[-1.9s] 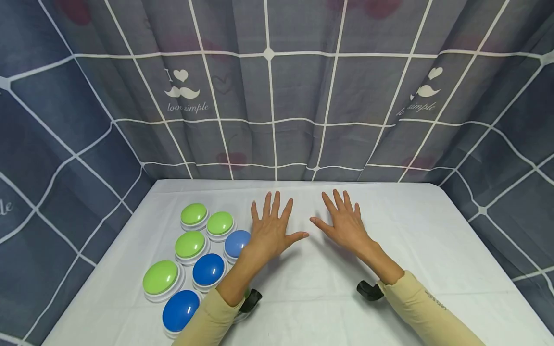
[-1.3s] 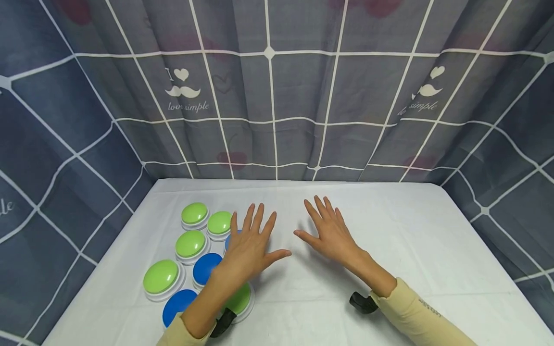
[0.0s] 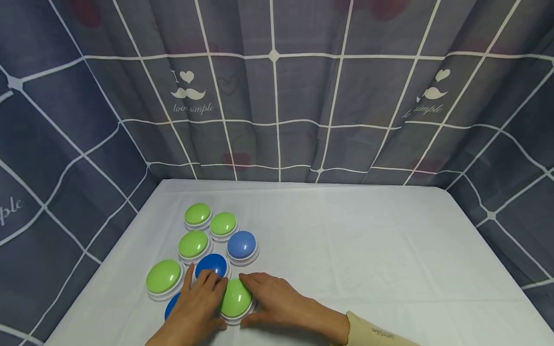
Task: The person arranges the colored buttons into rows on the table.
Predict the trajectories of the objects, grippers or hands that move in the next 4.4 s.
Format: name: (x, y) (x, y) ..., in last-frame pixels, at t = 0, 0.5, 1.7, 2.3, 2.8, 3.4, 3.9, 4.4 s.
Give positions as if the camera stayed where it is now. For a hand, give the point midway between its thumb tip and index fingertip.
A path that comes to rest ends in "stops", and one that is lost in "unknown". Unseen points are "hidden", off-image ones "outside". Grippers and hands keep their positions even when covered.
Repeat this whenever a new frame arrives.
green button: (235, 299) (236, 299) (291, 228) (278, 218) (272, 217) stops
left hand: (224, 310) (227, 309) (282, 234) (269, 223) (262, 222) (260, 221) (240, 237) (231, 257)
right hand: (237, 303) (237, 302) (294, 232) (279, 219) (273, 218) (272, 219) (265, 224) (248, 246)

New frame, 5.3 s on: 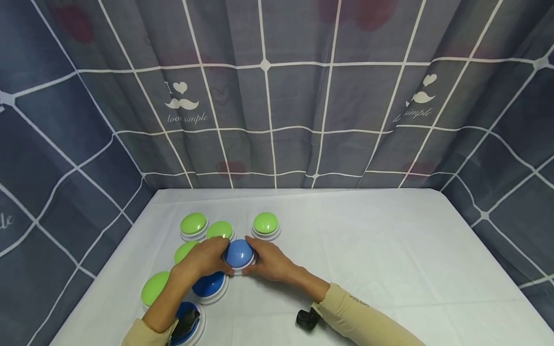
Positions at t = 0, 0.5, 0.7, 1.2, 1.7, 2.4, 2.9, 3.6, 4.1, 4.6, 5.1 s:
light blue button: (239, 255) (250, 246) (264, 236) (297, 223) stops
dark blue button: (209, 284) (209, 284) (209, 284) (209, 284) (209, 284) (209, 284) (209, 284) (209, 284) (209, 284) (210, 275) (212, 272)
left hand: (228, 266) (240, 254) (255, 243) (289, 227) (293, 229) (288, 228) (287, 226) (228, 240) (196, 290) (198, 291) (201, 290)
right hand: (241, 256) (254, 247) (268, 237) (301, 225) (305, 226) (300, 225) (300, 224) (255, 237) (222, 279) (216, 285) (213, 282)

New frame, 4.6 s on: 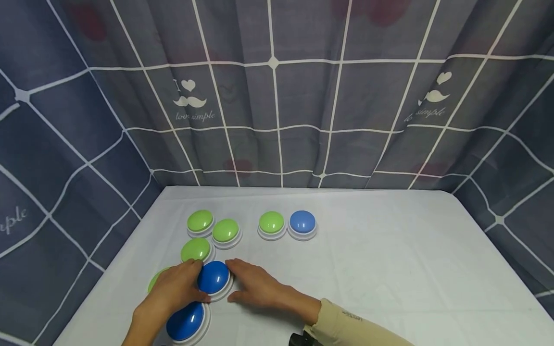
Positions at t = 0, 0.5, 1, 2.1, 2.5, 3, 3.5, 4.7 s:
dark blue button: (214, 279) (216, 277) (242, 255) (332, 221) (334, 226) stops
left hand: (204, 289) (207, 288) (234, 262) (326, 226) (328, 231) (327, 229) (321, 222) (214, 244)
right hand: (221, 283) (218, 280) (247, 259) (339, 223) (342, 228) (341, 228) (335, 225) (232, 242)

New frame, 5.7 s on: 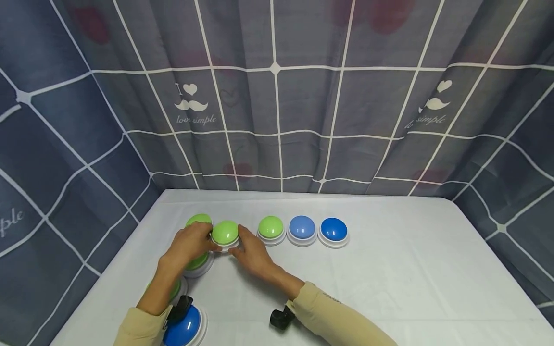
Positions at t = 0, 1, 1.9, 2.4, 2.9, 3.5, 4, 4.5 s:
green button: (225, 235) (285, 211) (353, 214) (367, 221) (365, 229) stops
left hand: (213, 247) (275, 223) (344, 224) (356, 230) (355, 237) (357, 240) (357, 240) (342, 236)
right hand: (231, 238) (292, 215) (363, 220) (377, 227) (374, 235) (376, 237) (374, 237) (364, 229)

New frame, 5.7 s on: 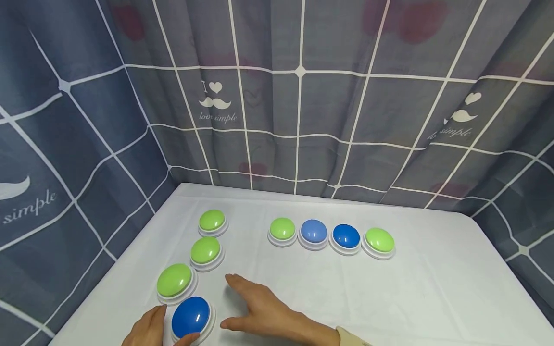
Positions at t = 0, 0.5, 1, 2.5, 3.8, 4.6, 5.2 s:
dark blue button: (191, 318) (191, 318) (200, 312) (280, 259) stops
right hand: (220, 303) (196, 318) (204, 311) (283, 263) (203, 281) (187, 290) (188, 288)

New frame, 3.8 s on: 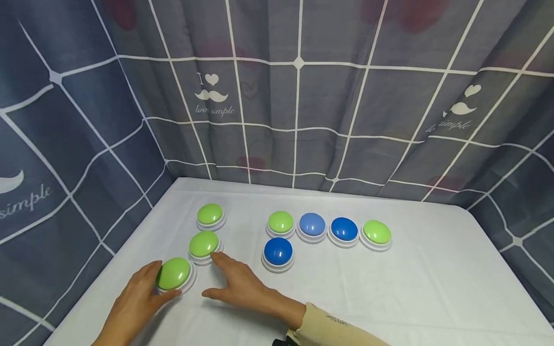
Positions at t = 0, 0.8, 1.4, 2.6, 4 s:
green button: (175, 275) (174, 277) (180, 279) (281, 232) (316, 254)
left hand: (166, 282) (163, 287) (169, 290) (268, 244) (304, 265)
right hand: (202, 275) (187, 285) (187, 283) (286, 240) (324, 261)

